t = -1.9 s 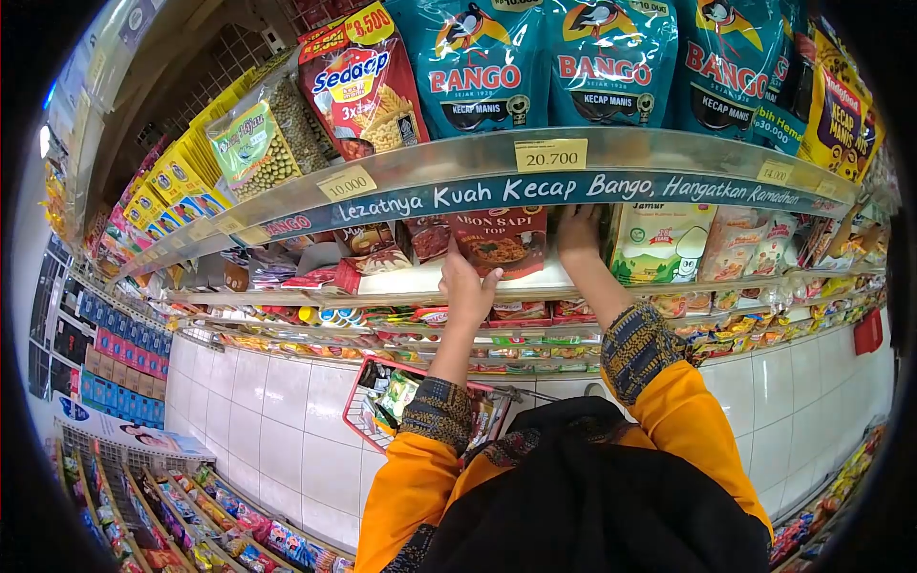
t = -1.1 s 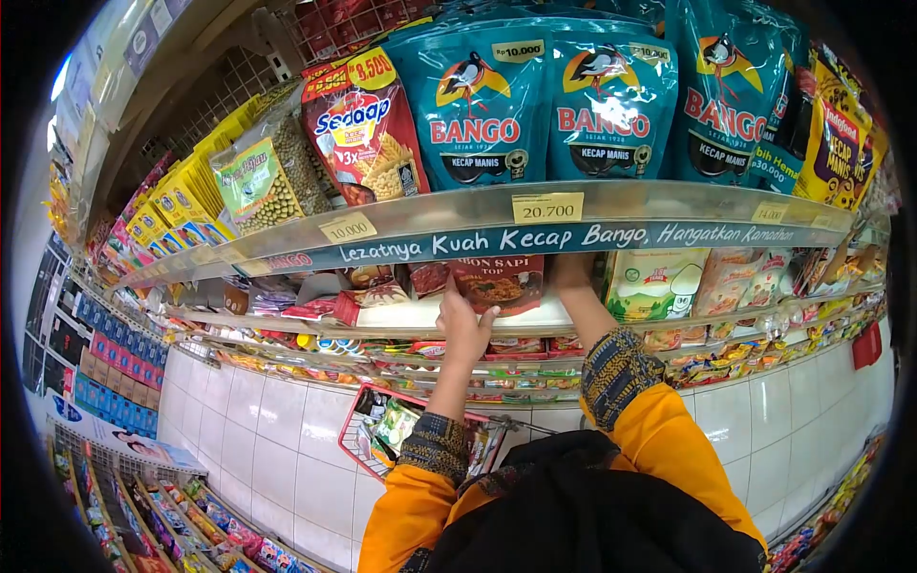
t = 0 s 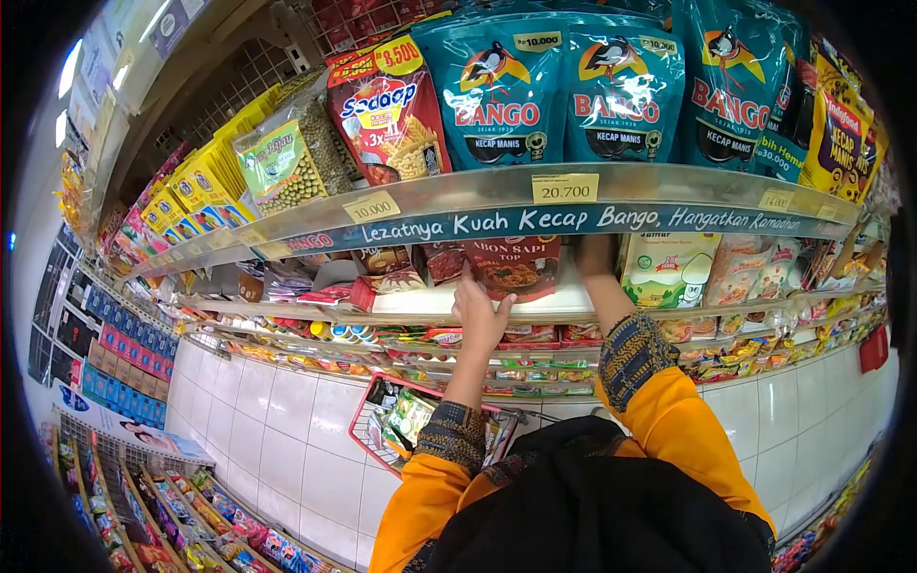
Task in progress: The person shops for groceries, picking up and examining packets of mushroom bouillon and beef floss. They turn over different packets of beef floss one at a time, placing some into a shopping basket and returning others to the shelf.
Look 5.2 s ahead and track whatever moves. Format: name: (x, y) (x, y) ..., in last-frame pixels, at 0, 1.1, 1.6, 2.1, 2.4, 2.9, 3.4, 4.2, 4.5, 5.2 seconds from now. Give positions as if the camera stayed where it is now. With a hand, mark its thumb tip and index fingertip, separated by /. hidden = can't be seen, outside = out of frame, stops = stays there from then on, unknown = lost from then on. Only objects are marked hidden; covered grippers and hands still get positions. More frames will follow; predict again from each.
yellow-green mushroom bouillon packet: hidden (427, 425) (427, 425) (427, 425) (427, 425) (419, 419) (422, 411) (510, 373) (540, 399) (569, 373)
left hand: (511, 298)/(465, 264) (448, 344)/(417, 304) (424, 403)/(413, 379) (399, 442)/(389, 438) (430, 444)/(431, 441) (430, 430)/(431, 433) (385, 434)/(396, 396) (495, 390)/(493, 370) (496, 399)/(503, 387) (560, 422)/(557, 382)
right hand: (574, 232)/(581, 213) (561, 254)/(564, 224) (572, 260)/(578, 244) (582, 311)/(569, 296) (580, 313)/(570, 303) (579, 312)/(570, 304) (559, 330)/(555, 322) (570, 395)/(548, 369) (596, 371)/(561, 395) (594, 400)/(586, 377)

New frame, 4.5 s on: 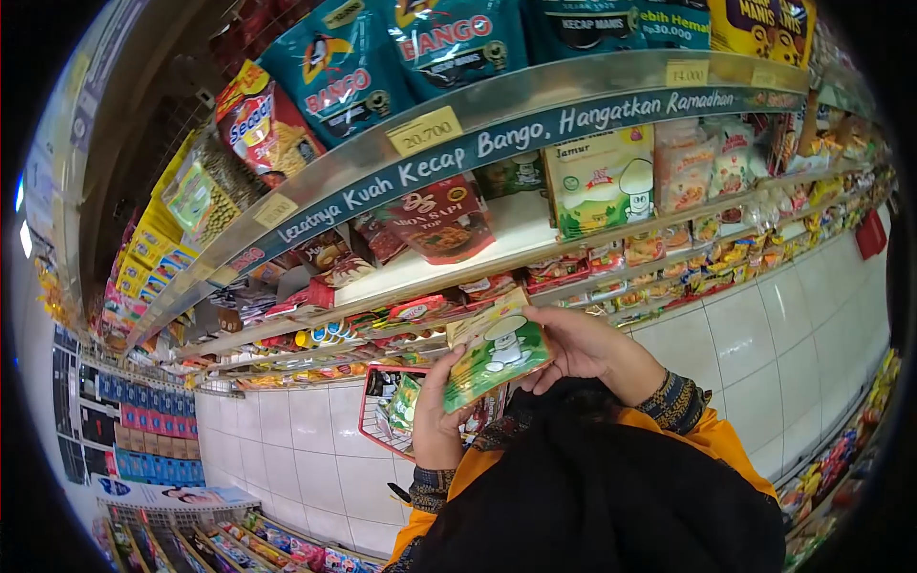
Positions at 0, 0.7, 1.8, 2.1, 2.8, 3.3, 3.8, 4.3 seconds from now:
yellow-green mushroom bouillon packet: (496, 350) (521, 317) (521, 174) (502, 181) hidden hidden hidden hidden
left hand: (448, 359)/(458, 346) (517, 369)/(508, 328) (460, 247)/(386, 228) stops
right hand: (529, 308)/(505, 341) (546, 338)/(536, 316) (530, 193)/(534, 174) (513, 190)/(517, 152) (508, 194)/(496, 157) (505, 177)/(509, 153) (508, 186)/(509, 165) (484, 175)/(524, 145)

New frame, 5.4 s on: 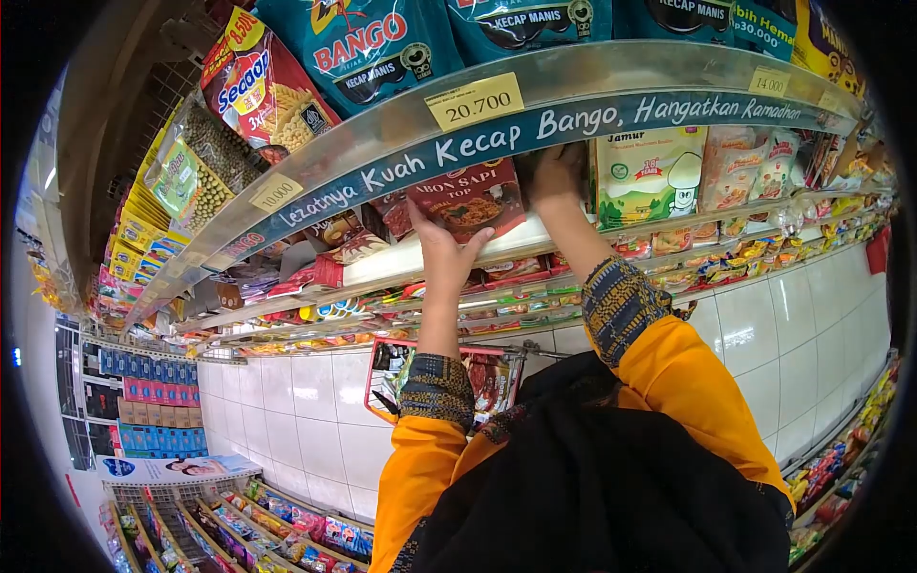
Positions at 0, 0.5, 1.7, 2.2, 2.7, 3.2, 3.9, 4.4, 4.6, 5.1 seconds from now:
right hand: (538, 161)/(559, 138) (542, 161)/(557, 128) (539, 167)/(555, 140) (540, 186)/(531, 166) (548, 191)/(535, 169) (547, 189)/(545, 175) (550, 203)/(540, 194) (547, 204)/(545, 200) stops

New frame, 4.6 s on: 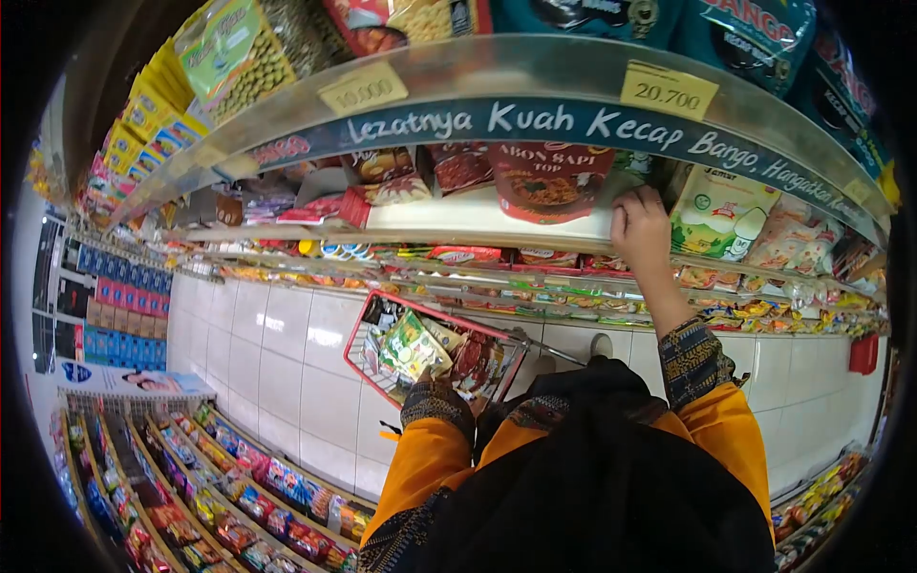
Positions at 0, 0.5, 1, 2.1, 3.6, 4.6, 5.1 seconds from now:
yellow-green mushroom bouillon packet: (414, 347) (414, 346) (418, 345) (676, 327) (693, 243) hidden hidden
left hand: (420, 345)/(430, 345) (428, 320)/(433, 321) (413, 359)/(407, 354) (631, 329)/(635, 297) (585, 288)/(553, 240) (561, 211)/(485, 148) (564, 210)/(485, 152)
right hand: (623, 207)/(624, 201) (623, 209)/(624, 201) (623, 209)/(625, 203) (707, 349)/(690, 305) (706, 257)/(723, 218) (619, 155)/(621, 142) (625, 169)/(636, 152)

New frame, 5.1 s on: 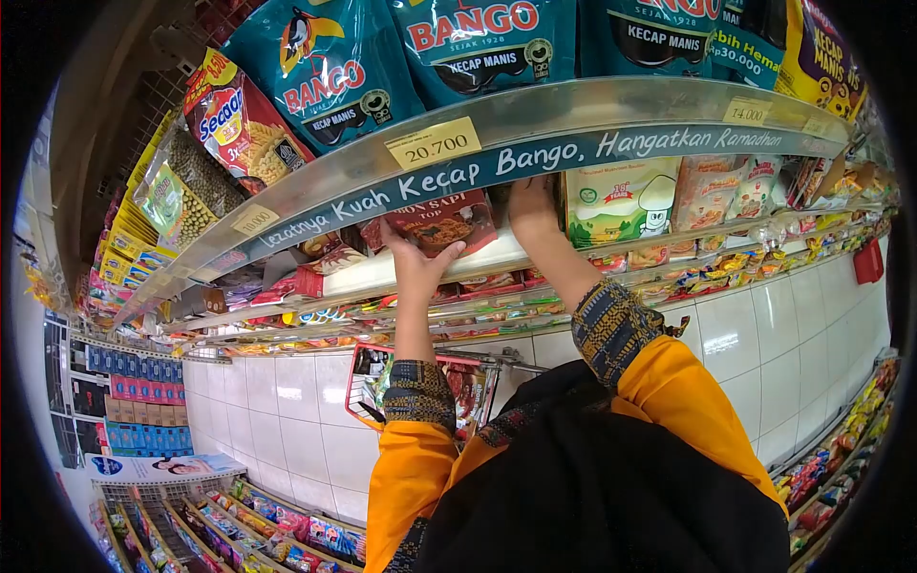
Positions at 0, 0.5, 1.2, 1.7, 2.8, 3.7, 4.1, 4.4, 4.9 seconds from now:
yellow-green mushroom bouillon packet: (397, 388) (397, 388) (397, 388) (397, 388) (397, 388) (397, 388) (400, 382) (390, 379) (370, 375)
left hand: (463, 243)/(386, 214) (462, 243)/(386, 214) (462, 246)/(391, 211) (461, 244)/(391, 212) (375, 333)/(330, 331) (435, 409)/(429, 408) (427, 392)/(427, 396) (415, 389)/(418, 394) (363, 407)/(363, 386)
right hand: (520, 185)/(527, 165) (515, 194)/(527, 158) (515, 192)/(527, 147) (506, 201)/(495, 184) (517, 218)/(513, 202) (517, 234)/(511, 231) stops

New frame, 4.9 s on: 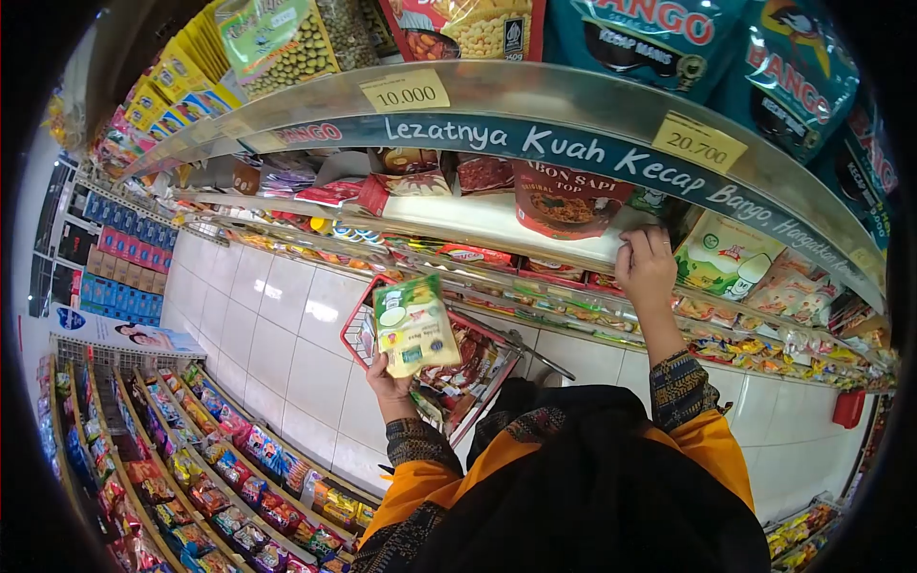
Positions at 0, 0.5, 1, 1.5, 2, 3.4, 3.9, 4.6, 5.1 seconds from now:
yellow-green mushroom bouillon packet: (414, 325) (634, 463) (783, 423) (773, 469) (760, 368) (784, 379) (811, 459) (729, 267) (692, 228)
left hand: (379, 351)/(384, 327) (444, 342)/(479, 326) (567, 392)/(571, 326) (577, 373)/(576, 343) (580, 313)/(565, 278) (646, 364)/(640, 317) (617, 395)/(627, 368) (557, 219)/(491, 160) (557, 220)/(494, 162)
right hand: (631, 244)/(630, 239) (574, 337)/(559, 326) (614, 360)/(600, 325) (625, 382)/(613, 349) (672, 340)/(675, 316) (690, 351)/(707, 300) (706, 402)/(725, 368) (699, 275)/(711, 258) (676, 237)/(687, 208)

